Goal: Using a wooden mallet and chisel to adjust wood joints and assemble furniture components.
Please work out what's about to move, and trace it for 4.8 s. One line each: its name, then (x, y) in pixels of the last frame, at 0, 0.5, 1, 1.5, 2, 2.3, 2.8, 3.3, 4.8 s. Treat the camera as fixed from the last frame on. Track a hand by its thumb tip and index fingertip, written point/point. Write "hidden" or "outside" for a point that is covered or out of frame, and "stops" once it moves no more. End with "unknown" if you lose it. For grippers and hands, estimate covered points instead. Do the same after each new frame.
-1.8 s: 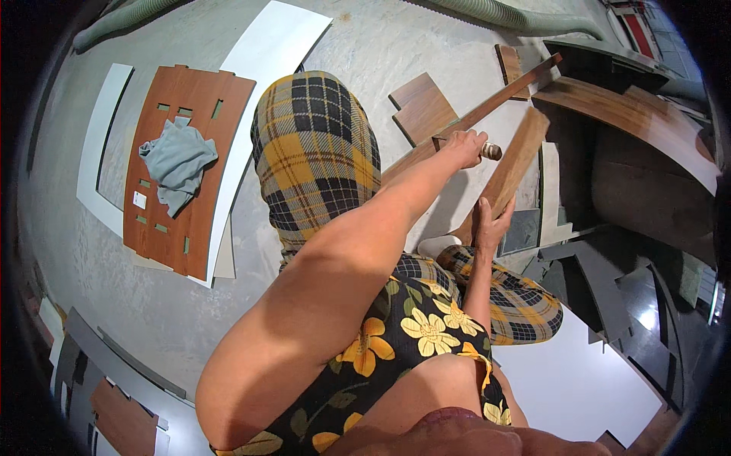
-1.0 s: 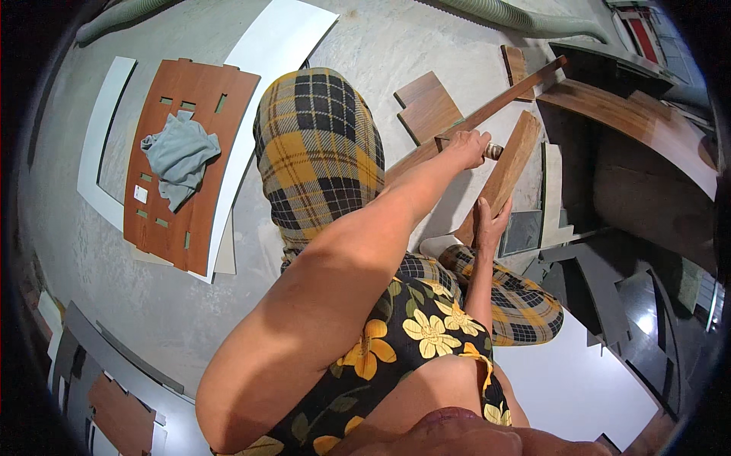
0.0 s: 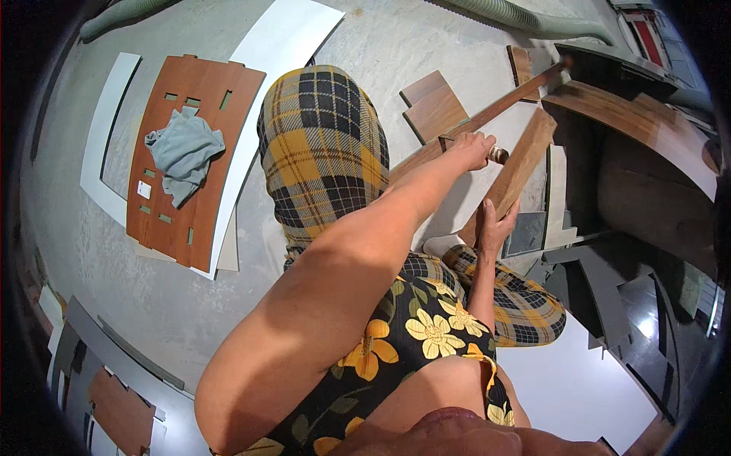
thick wooden mallet block: (513, 178) (508, 179) (526, 181) (522, 180) (515, 180) (532, 185) (528, 182) (525, 183) (507, 181)
right hand: (487, 200)/(512, 190) (485, 199)/(511, 191) (497, 202)/(523, 195) (495, 201)/(520, 194) (491, 202)/(515, 193) (502, 204)/(529, 199) (499, 202)/(523, 197) (494, 202)/(518, 196) (485, 201)/(509, 192)

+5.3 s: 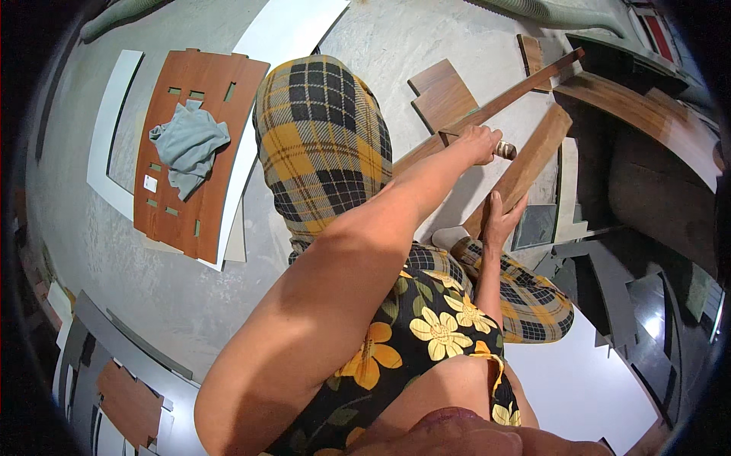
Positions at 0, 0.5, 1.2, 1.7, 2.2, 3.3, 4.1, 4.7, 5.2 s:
thick wooden mallet block: (523, 172) (530, 174) (528, 176) (512, 176) (531, 174) (516, 174) (532, 172) (534, 173) (539, 179)
right hand: (494, 193)/(518, 185) (507, 195)/(527, 188) (506, 195)/(525, 189) (497, 191)/(506, 183) (505, 193)/(527, 188) (495, 193)/(518, 185) (506, 193)/(530, 186) stops

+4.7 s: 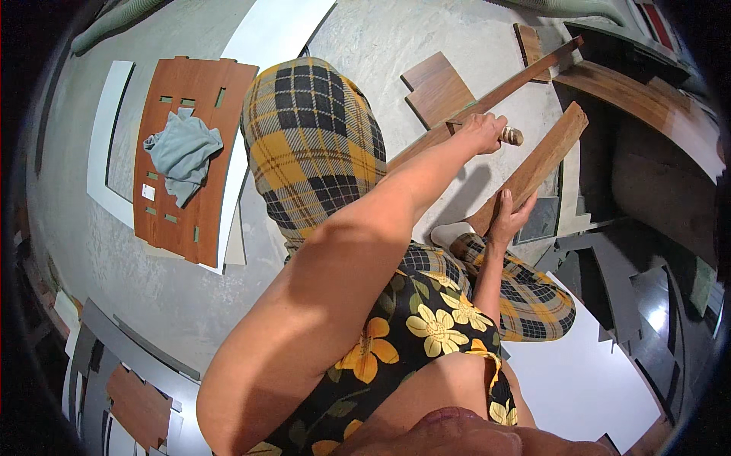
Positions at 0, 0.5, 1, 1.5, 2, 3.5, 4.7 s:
thick wooden mallet block: (533, 168) (539, 173) (538, 170) (544, 170) (548, 176) (518, 172) (535, 168)
right hand: (507, 190)/(532, 182) (509, 192)/(532, 185) (509, 191)/(533, 184) (508, 191)/(533, 185) (514, 192)/(541, 188) (503, 189)/(517, 179) (503, 189)/(525, 179)

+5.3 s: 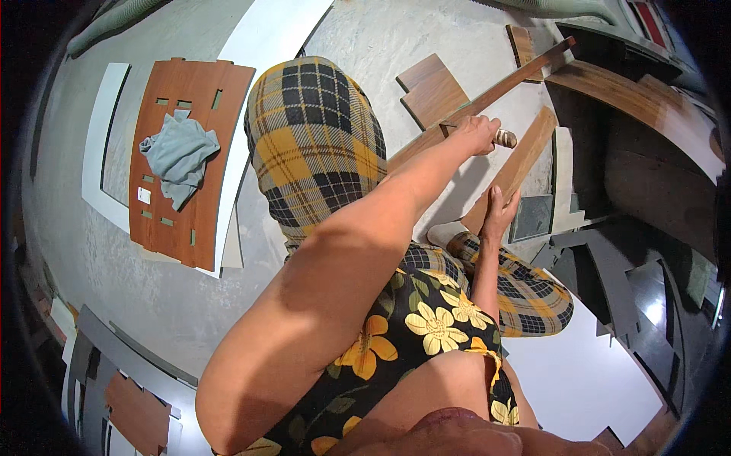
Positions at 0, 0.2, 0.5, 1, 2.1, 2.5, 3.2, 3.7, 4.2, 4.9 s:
thick wooden mallet block: (513, 170) (535, 169) (510, 161) (533, 167) (528, 166) (527, 166) (524, 167) (512, 160) (505, 153) (494, 150)
right hand: (497, 186)/(513, 177) (508, 188)/(529, 182) (491, 186)/(515, 176) (502, 188)/(526, 181) (505, 188)/(528, 178) (504, 188)/(526, 179) (500, 189)/(520, 179) (493, 185)/(511, 174) (483, 180)/(507, 168) (484, 176)/(492, 162)

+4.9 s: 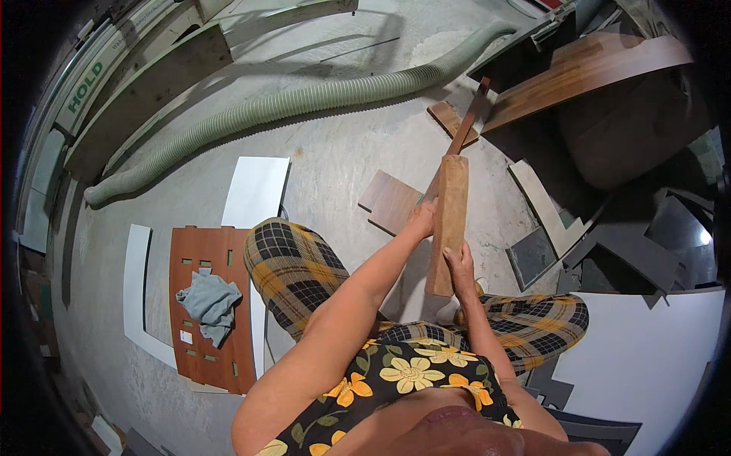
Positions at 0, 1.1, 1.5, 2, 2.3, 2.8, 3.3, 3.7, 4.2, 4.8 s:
thick wooden mallet block: (449, 223) (460, 220) (453, 226) (444, 228) (463, 217) (460, 225) (461, 224) (461, 225) (467, 233) (478, 221)
right hand: (448, 248)/(455, 234) (453, 253)/(452, 235) (443, 257)/(458, 236) (436, 259)/(450, 237) (449, 251)/(468, 229) (447, 254)/(465, 233) (448, 253)/(465, 233) (450, 253)/(465, 234) (456, 256)/(467, 240) (463, 252)/(482, 232)

